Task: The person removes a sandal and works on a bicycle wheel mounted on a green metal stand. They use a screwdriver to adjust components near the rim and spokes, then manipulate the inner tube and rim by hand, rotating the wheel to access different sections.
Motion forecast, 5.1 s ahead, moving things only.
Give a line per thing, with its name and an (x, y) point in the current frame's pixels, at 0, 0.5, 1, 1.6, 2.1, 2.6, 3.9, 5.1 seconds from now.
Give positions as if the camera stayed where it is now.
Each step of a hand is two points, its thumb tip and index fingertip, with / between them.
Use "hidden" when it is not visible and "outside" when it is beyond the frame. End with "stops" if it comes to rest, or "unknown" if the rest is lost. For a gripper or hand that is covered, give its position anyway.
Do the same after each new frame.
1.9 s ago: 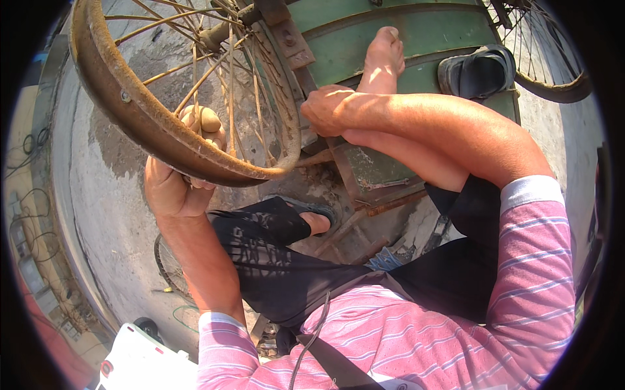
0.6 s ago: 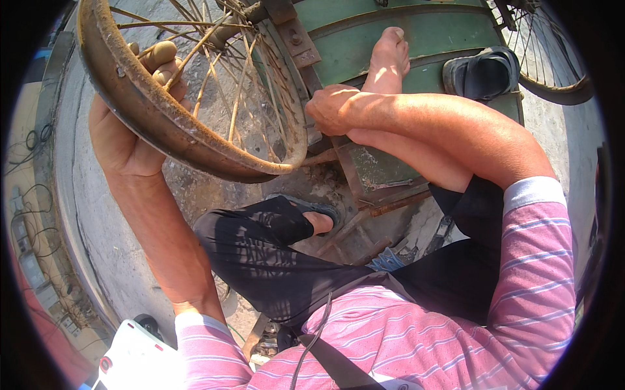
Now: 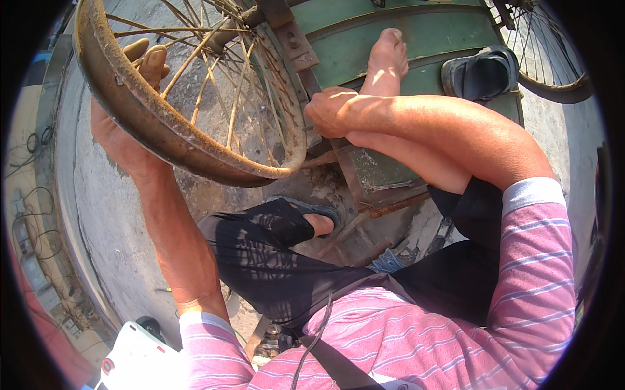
rusty spoked wheel rim: (203, 62) (200, 65) (202, 67) (200, 67) (200, 67) (198, 75) (192, 83) (198, 76)
left hand: (162, 25)/(140, 43) (344, 15)/(360, 10) (387, 31)/(402, 32) (376, 43)/(378, 30) (382, 35)/(392, 29) (391, 55)/(383, 50) (395, 36)/(401, 41) (382, 36)/(391, 34)

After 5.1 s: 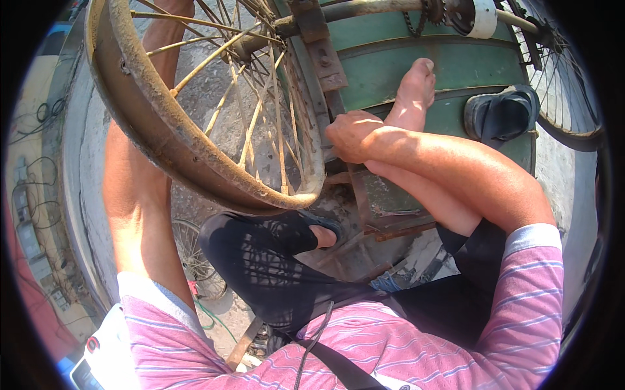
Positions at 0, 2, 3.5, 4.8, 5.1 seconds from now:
rusty spoked wheel rim: (220, 76) (231, 62) (220, 74) (233, 64) (226, 74)
left hand: (411, 59)/(420, 59) (416, 85)/(407, 80) (412, 57)/(425, 58) (416, 59)/(422, 62) (306, 93)/(315, 93)
right hand: (351, 148)/(351, 148) (343, 149)/(350, 146) (336, 148)/(346, 143) (343, 146)/(351, 138) (337, 147)/(346, 139)

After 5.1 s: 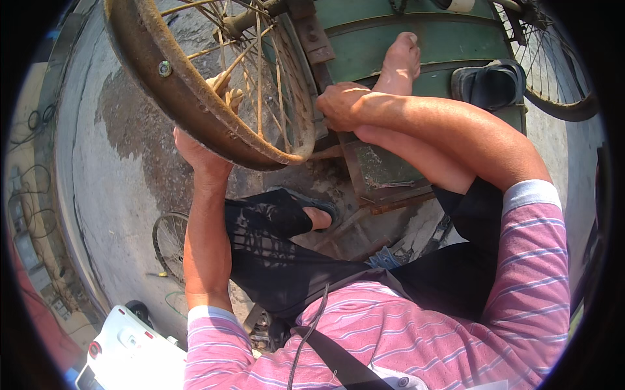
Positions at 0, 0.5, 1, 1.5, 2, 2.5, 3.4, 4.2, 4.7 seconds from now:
rusty spoked wheel rim: (223, 49) (225, 49) (224, 48) (222, 48) (221, 47) (223, 48) (280, 29) (295, 29) (305, 39)
left hand: (299, 65)/(307, 66) (260, 121)/(265, 116) (275, 124)/(276, 115) (286, 122)/(285, 112) (291, 117)/(290, 107) (284, 116)/(287, 110) (258, 118)/(267, 121) (278, 133)/(283, 120) (285, 140)/(285, 129)
right hand: (330, 123)/(338, 116) (332, 123)/(340, 114) (334, 125)/(342, 115) (333, 123)/(339, 115) (331, 124)/(340, 116) (330, 124)/(339, 116) (315, 81)/(296, 92) (345, 50)/(316, 65) (315, 129)/(315, 136)

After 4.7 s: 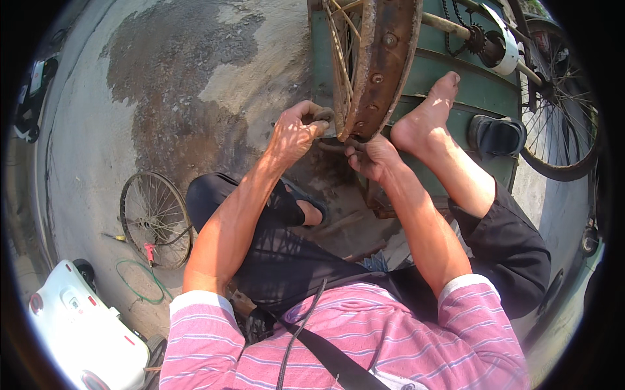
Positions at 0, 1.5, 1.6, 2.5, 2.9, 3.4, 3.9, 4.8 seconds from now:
rusty spoked wheel rim: (373, 41) (279, 17) (278, 17) (277, 17) (280, 18) (274, 17) stops
small round metal spoke wrench: (321, 116) (318, 118) (318, 118) (319, 120) (320, 118) (297, 95) (312, 101) (314, 107)
left hand: (324, 123)/(325, 114) (321, 116)/(321, 106) (321, 113)/(321, 105) (325, 110)/(322, 100) (326, 112)/(325, 100) (294, 94)/(306, 92) (313, 100)/(321, 93) (316, 102)/(321, 97)
right hand: (351, 123)/(348, 130) (341, 117)/(327, 124) (341, 117)/(327, 124) (344, 116)/(327, 124) (343, 116)/(328, 124) (343, 116)/(325, 123) stops

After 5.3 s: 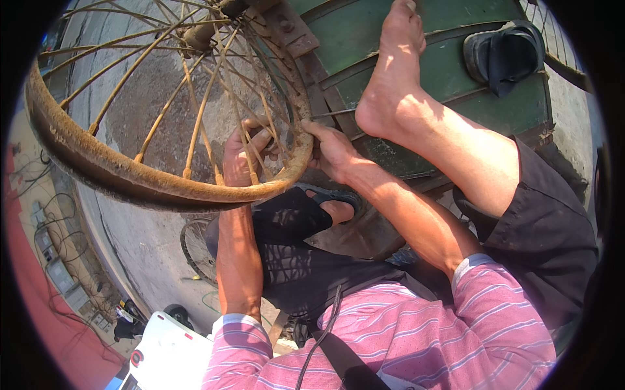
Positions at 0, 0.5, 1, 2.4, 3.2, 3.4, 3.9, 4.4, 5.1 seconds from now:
rusty spoked wheel rim: (183, 72) (184, 74) (183, 74) (183, 74) (187, 68) (194, 66) (204, 43) (194, 57) (187, 61)
small round metal spoke wrench: (267, 141) (276, 143) (273, 142) (275, 136) (284, 131) hidden hidden hidden hidden
left hand: (267, 132)/(270, 121) (273, 137)/(280, 126) (269, 129)/(277, 127) (279, 130)/(284, 120) (297, 121)/(290, 128) (296, 121)/(285, 116) (290, 125)/(291, 115) (295, 121)/(288, 113) (298, 135)/(294, 125)

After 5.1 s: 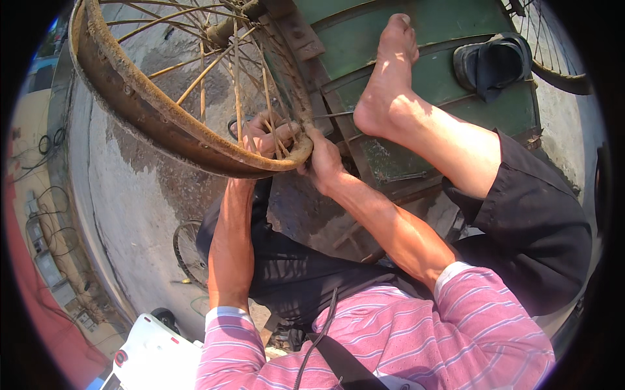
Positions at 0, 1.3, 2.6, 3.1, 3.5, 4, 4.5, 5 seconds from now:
rusty spoked wheel rim: (200, 58) (214, 56) (204, 55) (208, 52) (203, 53) (199, 59) stops
left hand: (299, 136)/(295, 127) (291, 131)/(292, 127) (248, 132)/(295, 122) (274, 131)/(285, 137) (280, 132)/(280, 141) (277, 144)/(274, 144) (273, 130)/(277, 119) (290, 133)/(287, 119)
right hand: (309, 125)/(298, 141) (300, 129)/(297, 148) (302, 135)/(291, 157) (309, 134)/(292, 156) (311, 133)/(292, 148) (304, 126)/(297, 137) (306, 125)/(297, 143) (303, 128)/(297, 143)

